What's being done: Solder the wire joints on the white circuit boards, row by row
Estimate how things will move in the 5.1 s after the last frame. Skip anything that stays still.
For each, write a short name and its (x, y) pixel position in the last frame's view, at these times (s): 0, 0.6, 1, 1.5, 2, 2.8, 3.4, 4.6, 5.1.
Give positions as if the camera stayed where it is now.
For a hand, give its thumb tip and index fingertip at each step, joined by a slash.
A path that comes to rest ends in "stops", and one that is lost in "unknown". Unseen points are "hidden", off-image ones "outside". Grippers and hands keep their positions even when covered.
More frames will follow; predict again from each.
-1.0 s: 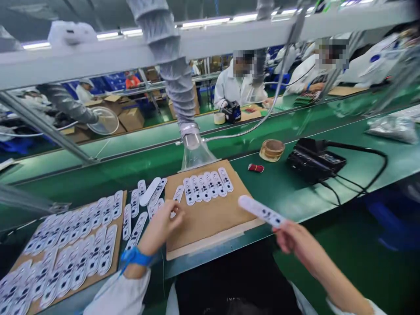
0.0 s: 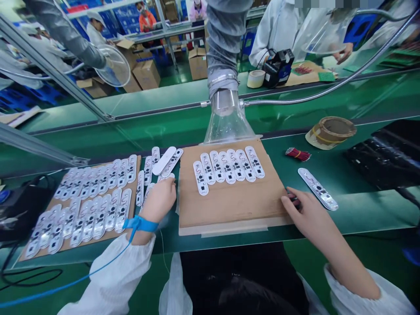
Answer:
white oval circuit board: (318, 188) (318, 188) (318, 188) (314, 187) (311, 185) (225, 185) (234, 184) stops
white oval circuit board: (164, 160) (164, 160) (164, 160) (164, 160) (162, 151) (214, 185) (225, 186) (221, 184) (221, 184)
white oval circuit board: (172, 164) (172, 164) (172, 164) (172, 164) (172, 164) (175, 159) (210, 189) (213, 191) (232, 212)
white oval circuit board: hidden hidden hidden hidden hidden hidden (169, 187) (198, 193) (197, 196)
white oval circuit board: (201, 178) (209, 167) (208, 157) (194, 120) stops
row of white circuit boards: (232, 165) (243, 158) (242, 152) (203, 117) stops
brown cardboard sheet: (233, 186) (238, 182) (237, 171) (242, 178) (237, 193) stops
left hand: (172, 185)/(178, 185) (187, 171)/(188, 178) (188, 163)/(191, 169) (184, 162)/(179, 171) (165, 155)/(161, 159) (179, 163)/(172, 158) (199, 191)/(212, 189) (197, 200)/(205, 191) (192, 198)/(196, 191)
right hand: (284, 195)/(285, 189) (293, 185)/(291, 185) (288, 172)/(286, 174) (293, 168)/(288, 173) (312, 190)/(319, 185) (223, 188)/(220, 179) (234, 195)/(227, 188) (220, 217)/(222, 214) (248, 227)/(238, 214)

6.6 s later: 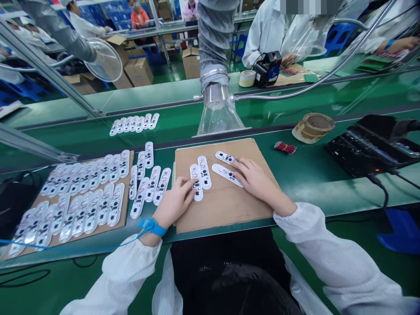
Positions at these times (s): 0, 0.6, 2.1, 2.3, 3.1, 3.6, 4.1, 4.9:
white oval circuit board: (228, 159) (233, 171) (234, 178) (234, 178) (234, 178) (249, 176) (244, 171) (234, 176)
white oval circuit board: (196, 182) (208, 182) stops
white oval circuit board: (162, 186) (162, 186) (162, 186) (178, 184) (198, 181) (197, 182) (196, 177) (196, 180)
black soldering iron: (408, 126) (408, 126) (408, 126) (408, 126) (383, 188) (277, 184) (254, 170) (275, 181)
right hand: (233, 173)/(228, 164) (224, 190)/(226, 175) (229, 198)/(233, 202) (299, 179)/(293, 186) (354, 171)/(345, 160) (262, 179)/(261, 175) (245, 169)/(245, 163) (261, 176)/(267, 171)

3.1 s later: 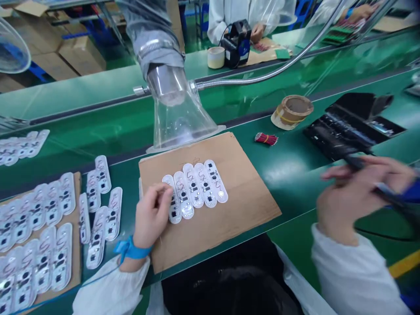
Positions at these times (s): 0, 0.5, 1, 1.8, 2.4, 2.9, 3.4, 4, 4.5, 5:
white oval circuit board: (216, 181) (231, 177) (225, 173) (215, 182) stops
black soldering iron: (371, 178) (263, 180) (236, 167) (260, 180) (261, 183) (260, 184) (261, 183) (258, 184) (265, 183) (252, 186)
thin solder wire: hidden hidden hidden (170, 192) (173, 192) (177, 192) (174, 192) (176, 192) (161, 191) (167, 188)
left hand: (169, 190)/(170, 191) (165, 196)/(167, 198) (163, 195)/(167, 197) (174, 188)/(172, 188) (175, 192)/(174, 191) (179, 193)/(179, 193) (174, 192)/(174, 192) (179, 193)/(179, 193) (166, 190)/(167, 191) (169, 187)/(169, 189)
right hand: (344, 165)/(332, 150) (246, 179)/(244, 174) (226, 172)/(225, 163) (244, 180)/(250, 173) (244, 179)/(248, 180) (243, 180)/(246, 180) (243, 176)/(246, 181) (240, 179)/(242, 181) (245, 177)/(247, 180) (232, 182)/(234, 183)

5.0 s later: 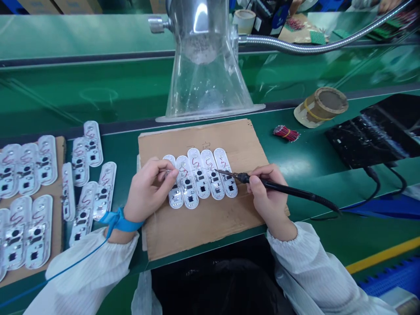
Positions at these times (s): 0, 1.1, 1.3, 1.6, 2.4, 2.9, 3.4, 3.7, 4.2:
black soldering iron: (264, 183) (260, 182) (258, 183) (265, 179) (245, 179) (241, 181) (242, 180) (245, 182) (236, 189)
thin solder wire: (172, 171) (175, 173) (177, 173) (168, 170) (172, 170) (168, 170) (170, 171) (166, 169) (160, 177)
left hand: (174, 171)/(175, 172) (177, 172)/(176, 176) (179, 173)/(179, 178) (170, 171)/(170, 174) (172, 171)/(172, 175) (169, 170)/(169, 174) (171, 170)/(171, 175) (166, 170)/(168, 172) (159, 177)/(155, 179)
right hand: (248, 175)/(249, 177) (244, 175)/(245, 177) (241, 176)/(243, 178) (247, 170)/(247, 174) (229, 172)/(231, 175) (223, 175)/(227, 177) (223, 175)/(226, 177) (226, 177)/(229, 178) (218, 183)/(221, 183)

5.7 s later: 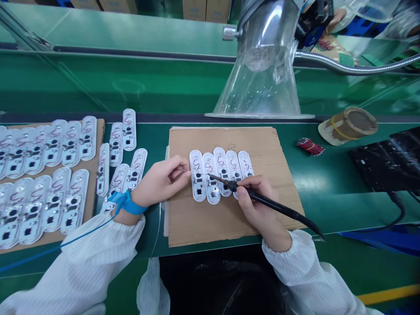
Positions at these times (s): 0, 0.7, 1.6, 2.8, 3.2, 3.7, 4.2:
white oval circuit board: (198, 176) (198, 176) (198, 176) (198, 176) (194, 163) (196, 158) (196, 158)
black soldering iron: (254, 195) (249, 189) (246, 189) (292, 196) (264, 193) (262, 211) (256, 187)
thin solder wire: (190, 172) (183, 168) (184, 169) (183, 165) (179, 160) (228, 204) (176, 174)
left hand: (188, 172)/(186, 175) (178, 166)/(177, 171) (178, 168)/(177, 172) (180, 166)/(177, 168) (181, 160)/(177, 162) (218, 202)/(215, 208) (177, 174)/(175, 177)
right hand: (235, 187)/(237, 187) (228, 180)/(230, 181) (226, 181)/(228, 180) (275, 188)/(269, 180) (250, 193)/(250, 183) (245, 203)/(244, 209) (241, 186)/(242, 178)

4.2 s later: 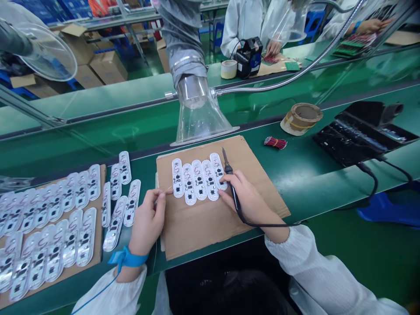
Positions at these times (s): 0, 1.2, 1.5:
black soldering iron: (233, 188) (270, 201) (272, 200)
thin solder wire: (164, 193) (195, 189) (195, 189)
left hand: (164, 193)/(165, 196) (192, 189)/(192, 193) (192, 189)/(192, 193)
right hand: (221, 190)/(219, 183) (253, 194)/(256, 195) (254, 194)/(257, 194)

